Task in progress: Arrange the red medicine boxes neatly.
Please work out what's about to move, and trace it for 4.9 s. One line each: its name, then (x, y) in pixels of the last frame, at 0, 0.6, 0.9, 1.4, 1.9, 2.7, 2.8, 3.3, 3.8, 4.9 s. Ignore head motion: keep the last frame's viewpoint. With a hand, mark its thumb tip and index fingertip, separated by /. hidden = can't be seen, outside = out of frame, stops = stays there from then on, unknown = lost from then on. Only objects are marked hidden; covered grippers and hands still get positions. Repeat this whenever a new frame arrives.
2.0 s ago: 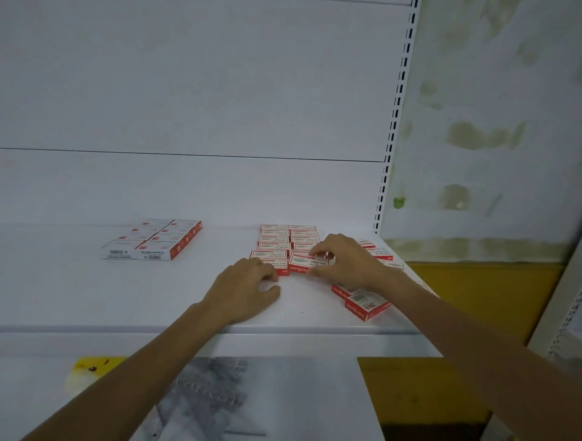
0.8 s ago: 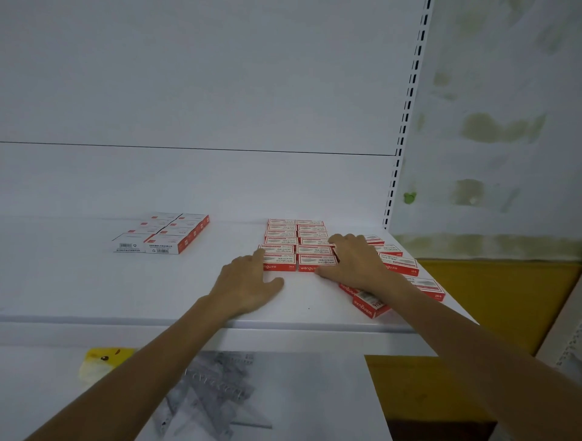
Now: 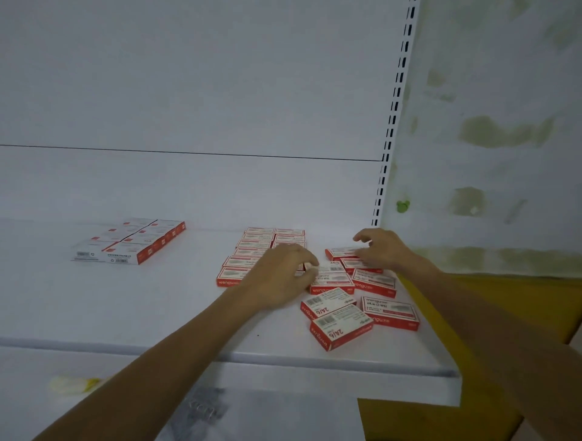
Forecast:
red and white small box: (342, 254) (344, 236) (317, 219) (244, 211) (238, 217) (254, 226) stops
red and white small box: (358, 266) (358, 266) (358, 266) hidden hidden hidden hidden hidden (361, 264) (309, 222)
left hand: (319, 265)/(320, 258) (338, 244)/(332, 229) (308, 232)/(303, 206) (260, 221)/(243, 208) (255, 229)/(238, 205) (238, 245)/(236, 242) (238, 245)/(235, 242) (260, 244)/(264, 239) (349, 257)/(351, 261) (294, 241)/(298, 225)
right hand: (356, 250)/(353, 239) (346, 239)/(345, 227) (323, 226)/(324, 204) (255, 214)/(261, 213) (242, 215)/(244, 217) (263, 229)/(264, 225) (265, 227)/(267, 224) (290, 222)/(294, 218) (362, 257)/(379, 266) (317, 234)/(317, 212)

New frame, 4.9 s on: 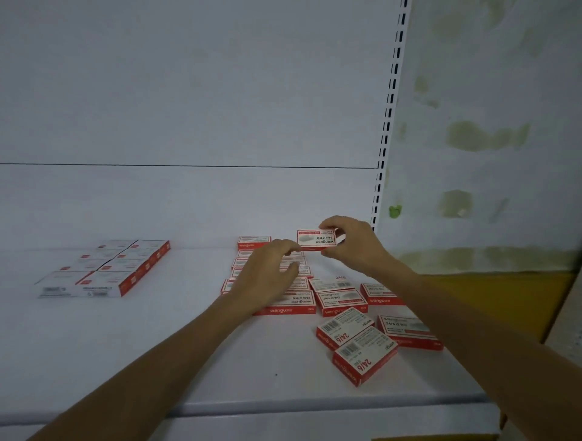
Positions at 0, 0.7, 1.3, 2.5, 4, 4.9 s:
red and white small box: (316, 238) (293, 245) (287, 242) stops
red and white small box: (331, 285) (331, 285) (331, 285) (343, 274) (249, 251) (250, 245)
left hand: (300, 258)/(301, 240) (273, 282)/(273, 270) (273, 282)/(272, 271) (339, 280)/(344, 266) (249, 260)/(238, 235) (250, 252)/(242, 231)
right hand: (322, 249)/(319, 225) (296, 247)/(300, 241) (288, 245)/(294, 234) (345, 277)/(351, 262) (256, 267)/(256, 243) (255, 257)/(258, 230)

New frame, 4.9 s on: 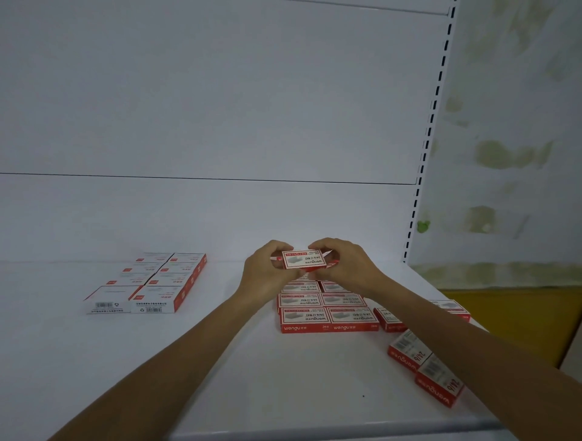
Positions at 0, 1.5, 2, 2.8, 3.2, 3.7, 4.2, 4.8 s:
red and white small box: (452, 309) (452, 309) (452, 309) (422, 279) (359, 248) (333, 254) (334, 255) (330, 272)
left hand: (304, 267)/(293, 246) (297, 276)/(290, 266) (412, 296)/(410, 294) (408, 266)/(396, 263) (365, 259)/(349, 260) (331, 259)/(315, 240) (330, 258)/(316, 238) (299, 278)/(294, 267)
right hand: (307, 272)/(307, 245) (307, 260)/(313, 248) (413, 279)/(422, 283) (413, 288)/(401, 260) (358, 262)/(356, 256) (339, 252)/(345, 245) (339, 265)/(339, 244) (337, 276)/(340, 268)

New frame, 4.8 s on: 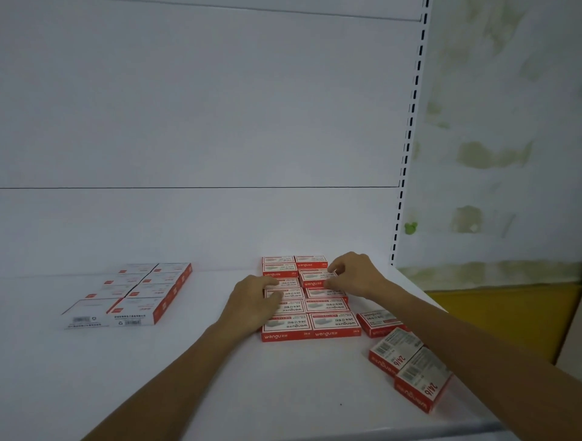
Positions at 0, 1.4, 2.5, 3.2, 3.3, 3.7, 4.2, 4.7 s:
red and white small box: (382, 322) (382, 322) (373, 278) (302, 273) (299, 267) (288, 288) (279, 282) (279, 279)
left hand: (282, 285)/(278, 273) (360, 310)/(355, 296) (373, 290)/(351, 246) (299, 280)/(287, 254) (292, 277)/(283, 253) (281, 299)/(276, 277) (277, 300)/(268, 299) (277, 300)/(269, 299)
right hand: (322, 281)/(326, 272) (356, 295)/(359, 293) (379, 270)/(369, 264) (305, 276)/(310, 259) (304, 268)/(303, 265) (293, 285)/(288, 275) (286, 280)/(291, 273) (286, 276)/(291, 270)

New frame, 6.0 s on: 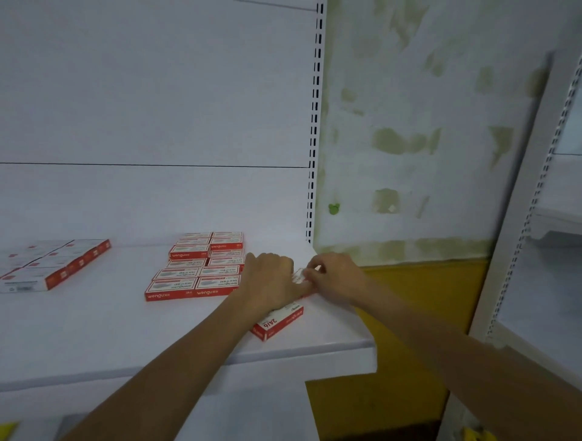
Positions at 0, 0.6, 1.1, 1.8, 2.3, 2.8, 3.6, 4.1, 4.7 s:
red and white small box: (302, 276) (296, 273) (285, 248) (224, 250) stops
red and white small box: (259, 304) (259, 304) (259, 304) (259, 304) (259, 304) (259, 304) (266, 296) (270, 284) (244, 248)
left hand: (319, 278)/(289, 273) (286, 276)/(286, 264) (271, 250)/(277, 242) (180, 257)/(180, 248) (183, 258)/(174, 251) (179, 256)/(169, 245) (260, 295)/(258, 285) (265, 292)/(263, 268) (240, 245)/(232, 241)
right hand: (303, 267)/(305, 270) (296, 277)/(293, 257) (292, 253)/(292, 239) (229, 254)/(233, 245) (229, 250)/(236, 244) (228, 250)/(245, 245) (269, 271)/(286, 288) (282, 275)/(270, 265) (255, 253)/(256, 230)

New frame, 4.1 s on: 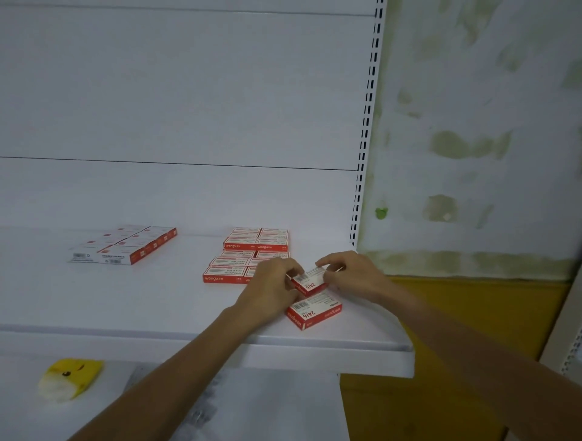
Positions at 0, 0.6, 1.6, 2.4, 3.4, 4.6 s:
red and white small box: (311, 280) (289, 243) (244, 238) (228, 247) (234, 249) (234, 249)
red and white small box: (315, 309) (315, 309) (315, 309) (315, 309) (315, 309) (305, 259)
left hand: (306, 286)/(306, 264) (286, 241)/(279, 236) (225, 257)/(222, 251) (233, 275)/(230, 253) (294, 303)/(296, 280) (284, 238)/(292, 252)
right hand: (323, 273)/(313, 263) (299, 250)/(302, 229) (247, 243)/(255, 230) (241, 247)/(244, 240) (300, 251)/(301, 256) (307, 271)/(307, 239)

